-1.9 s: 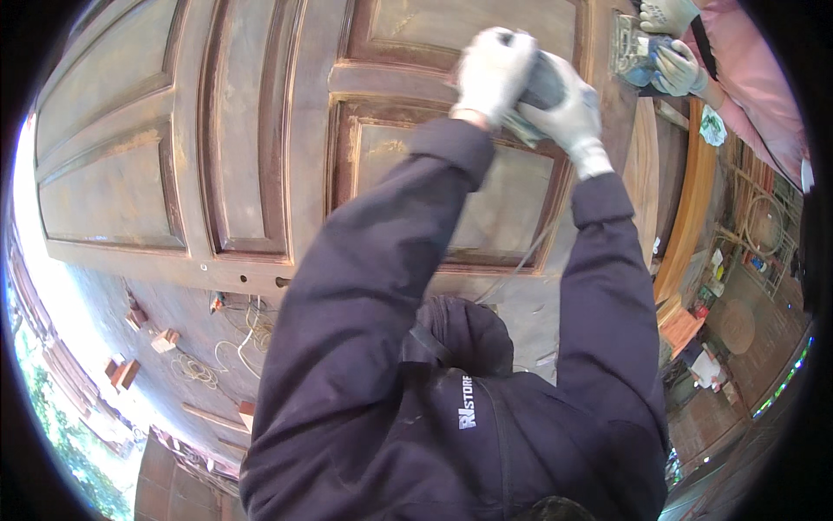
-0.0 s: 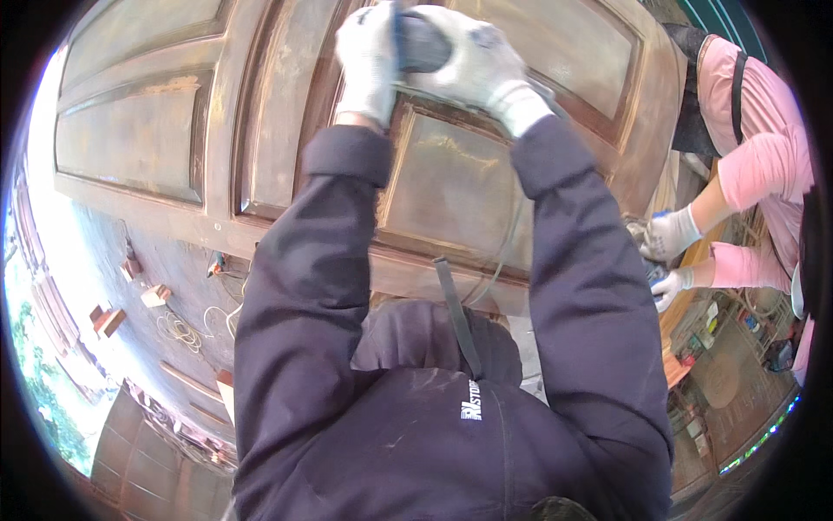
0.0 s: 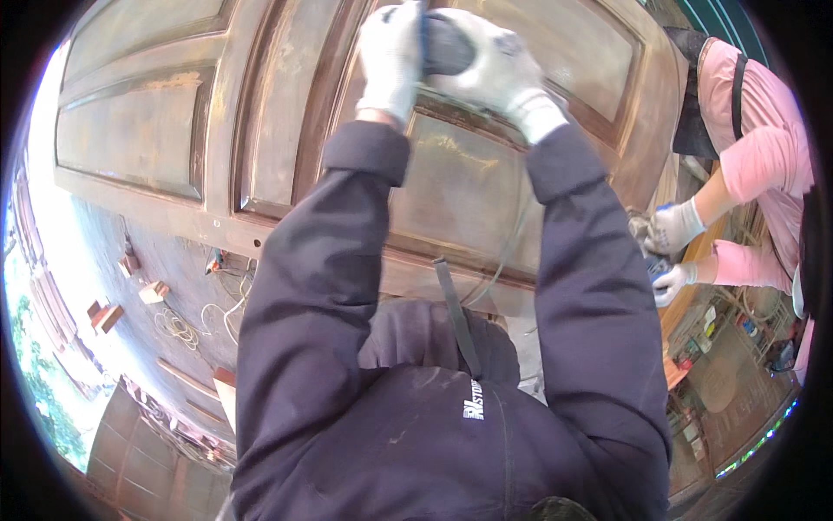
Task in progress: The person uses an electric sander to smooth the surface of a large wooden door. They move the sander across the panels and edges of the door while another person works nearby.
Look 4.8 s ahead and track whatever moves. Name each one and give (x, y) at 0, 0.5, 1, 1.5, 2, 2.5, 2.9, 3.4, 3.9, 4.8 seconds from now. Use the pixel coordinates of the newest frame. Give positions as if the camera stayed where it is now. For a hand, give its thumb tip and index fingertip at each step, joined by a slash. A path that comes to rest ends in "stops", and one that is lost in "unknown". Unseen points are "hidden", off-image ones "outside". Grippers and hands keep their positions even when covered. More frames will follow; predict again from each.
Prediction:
gray-blue corded electric sander: (446, 49) (563, 122) (578, 116) (576, 106) (577, 108) (467, 80) (594, 121) (549, 116) (631, 161) (429, 78)
left hand: (405, 5)/(405, 11) (547, 52)/(536, 63) (546, 53)/(541, 66) (526, 38)/(526, 54) (520, 42)/(518, 53) outside/(421, 13) (584, 55)/(577, 72) (513, 33)/(523, 42) (642, 118)/(627, 115) (439, 17)/(441, 18)
right hand: (426, 72)/(436, 14) (566, 154)/(576, 97) (574, 142)/(571, 89) (569, 134)/(574, 97) (573, 135)/(575, 100) (484, 91)/(468, 31) (587, 143)/(593, 94) (568, 134)/(560, 78) (610, 181)/(623, 162) (420, 116)/(469, 92)

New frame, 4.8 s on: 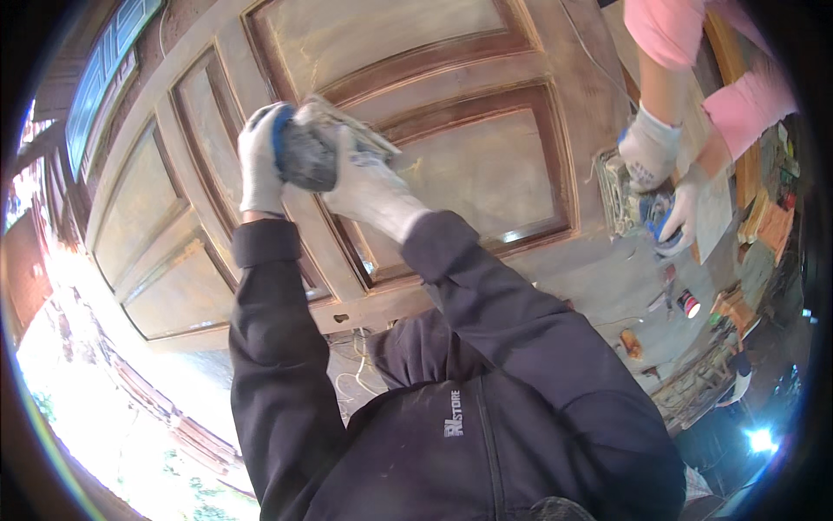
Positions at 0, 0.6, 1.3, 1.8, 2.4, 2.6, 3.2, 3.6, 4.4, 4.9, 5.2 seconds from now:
gray-blue corded electric sander: (312, 152) (464, 129) (443, 120) (463, 98) (528, 88) (550, 82) (550, 107) (532, 106) (557, 90) (525, 97) (563, 96)
left hand: (278, 108)/(284, 103) (478, 65)/(474, 70) (453, 54)/(452, 65) (471, 42)/(466, 48) (544, 29)/(533, 34) (566, 24)/(547, 26) (562, 45)/(543, 44) (549, 44)/(531, 45) (569, 33)/(552, 31) (534, 36)/(523, 39) (551, 30)/(534, 30)
right hand: (325, 187)/(357, 128) (442, 171)/(492, 129) (436, 173)/(474, 134) (451, 148)/(487, 109) (515, 123)/(549, 93) (531, 108)/(560, 86) (534, 133)/(561, 108) (519, 138)/(551, 105) (545, 123)/(566, 97) (516, 131)/(541, 102) (537, 133)/(543, 110)

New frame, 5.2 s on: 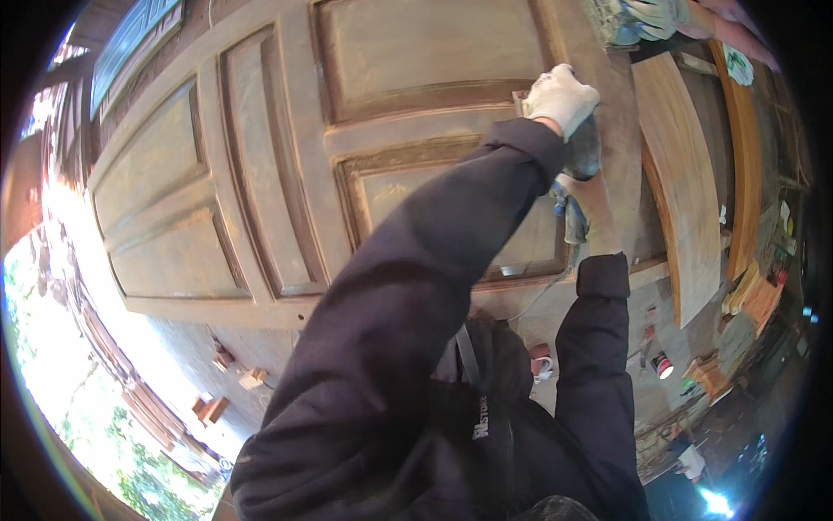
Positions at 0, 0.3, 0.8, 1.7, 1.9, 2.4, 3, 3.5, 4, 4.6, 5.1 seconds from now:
gray-blue corded electric sander: (581, 150) (414, 145) (342, 155) (352, 152) (304, 194) (327, 256) (312, 85) (359, 325) (336, 247) (439, 318) (385, 331)
left hand: (583, 90)/(568, 86) (394, 91)/(395, 90) (316, 108)/(322, 108) (314, 108)/(318, 108) (267, 160)/(273, 159) (295, 211)/(298, 212) (287, 46)/(284, 46) (336, 303)/(332, 285) (299, 220)/(307, 217) (395, 291)/(403, 285) (358, 312)/(368, 304)
right hand: (551, 179)/(560, 159) (412, 188)/(434, 132) (345, 191)/(368, 143) (358, 191)/(366, 136) (320, 226)/(316, 183) (339, 279)/(342, 223) (311, 120)/(324, 96) (382, 343)/(380, 292) (354, 273)/(348, 227) (458, 338)/(438, 305) (386, 345)/(361, 312)

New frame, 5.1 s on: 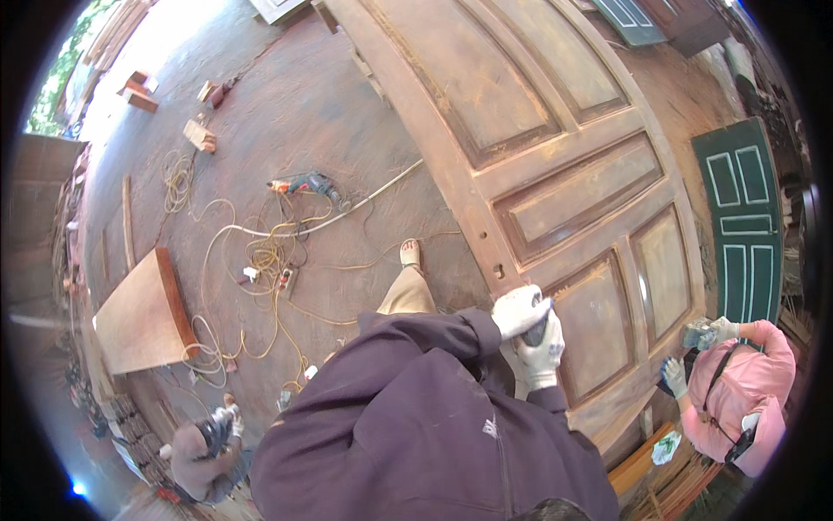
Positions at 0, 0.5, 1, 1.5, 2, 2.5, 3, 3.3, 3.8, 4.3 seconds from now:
gray-blue corded electric sander: (534, 328) (435, 153) (501, 275) (537, 353) (451, 199) (533, 335) (517, 292) (468, 212) (531, 313) (593, 365)
left hand: (550, 303)/(538, 303) (441, 127)/(439, 135) (513, 249)/(508, 250) (549, 330)/(542, 329) (443, 149)/(444, 161) (546, 302)/(541, 299) (525, 263)/(522, 260) (460, 173)/(460, 183) (533, 281)/(531, 282) (612, 348)/(602, 344)
right hand: (515, 333)/(548, 305) (421, 164)/(447, 137) (485, 284)/(515, 263) (521, 355)/(552, 340) (441, 207)/(463, 184) (524, 341)/(557, 326) (509, 297)/(535, 281) (450, 216)/(477, 191) (525, 322)/(551, 301) (585, 365)/(610, 354)

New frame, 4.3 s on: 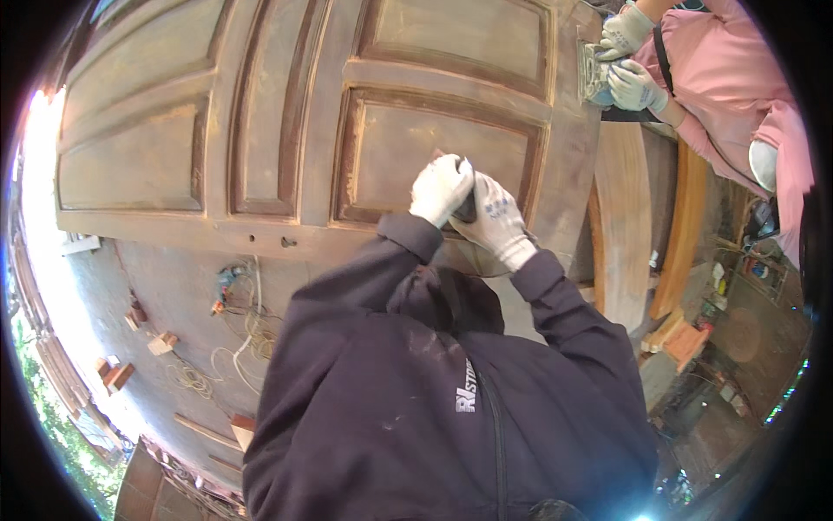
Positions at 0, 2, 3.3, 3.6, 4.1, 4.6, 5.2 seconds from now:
gray-blue corded electric sander: (465, 202) (381, 111) (409, 122) (522, 142) (518, 168) (466, 203) (433, 130)
left hand: (466, 163)/(459, 166) (375, 83)/(374, 87) (404, 78)/(402, 95) (533, 112)/(518, 115) (525, 138)/(518, 137) (457, 167)/(455, 172) (424, 95)/(422, 104)
right hand: (451, 214)/(467, 174) (365, 128)/(383, 85) (389, 134)/(417, 97) (497, 142)/(528, 123) (499, 168)/(529, 147) (446, 218)/(467, 176) (415, 146)/(434, 105)

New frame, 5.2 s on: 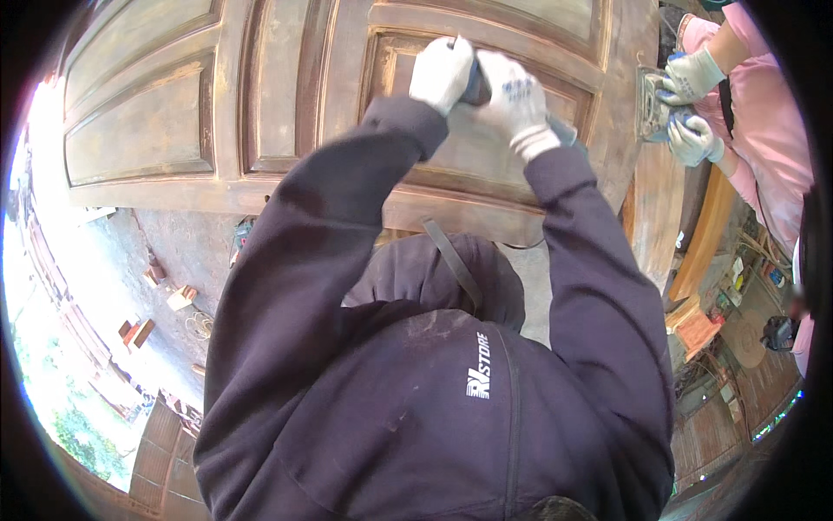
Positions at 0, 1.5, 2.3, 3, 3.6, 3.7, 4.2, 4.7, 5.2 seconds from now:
gray-blue corded electric sander: (475, 85) (427, 44) (542, 193) (424, 49) (401, 114) (405, 62) (555, 86) (516, 187) (551, 154)
left hand: (465, 45)/(462, 54) (411, 16)/(411, 20) (534, 159)/(530, 157) (400, 13)/(410, 25) (386, 70)/(391, 82) (383, 28)/(391, 39) (545, 43)/(536, 52) (509, 141)/(508, 149) (544, 116)/(536, 124)
right hand: (454, 102)/(477, 57) (401, 66)/(423, 18) (526, 208)/(542, 166) (395, 72)/(415, 28) (377, 129)/(399, 79) (379, 83)/(403, 41) (528, 95)/(557, 64) (501, 196)/(525, 157) (525, 164)/(553, 127)

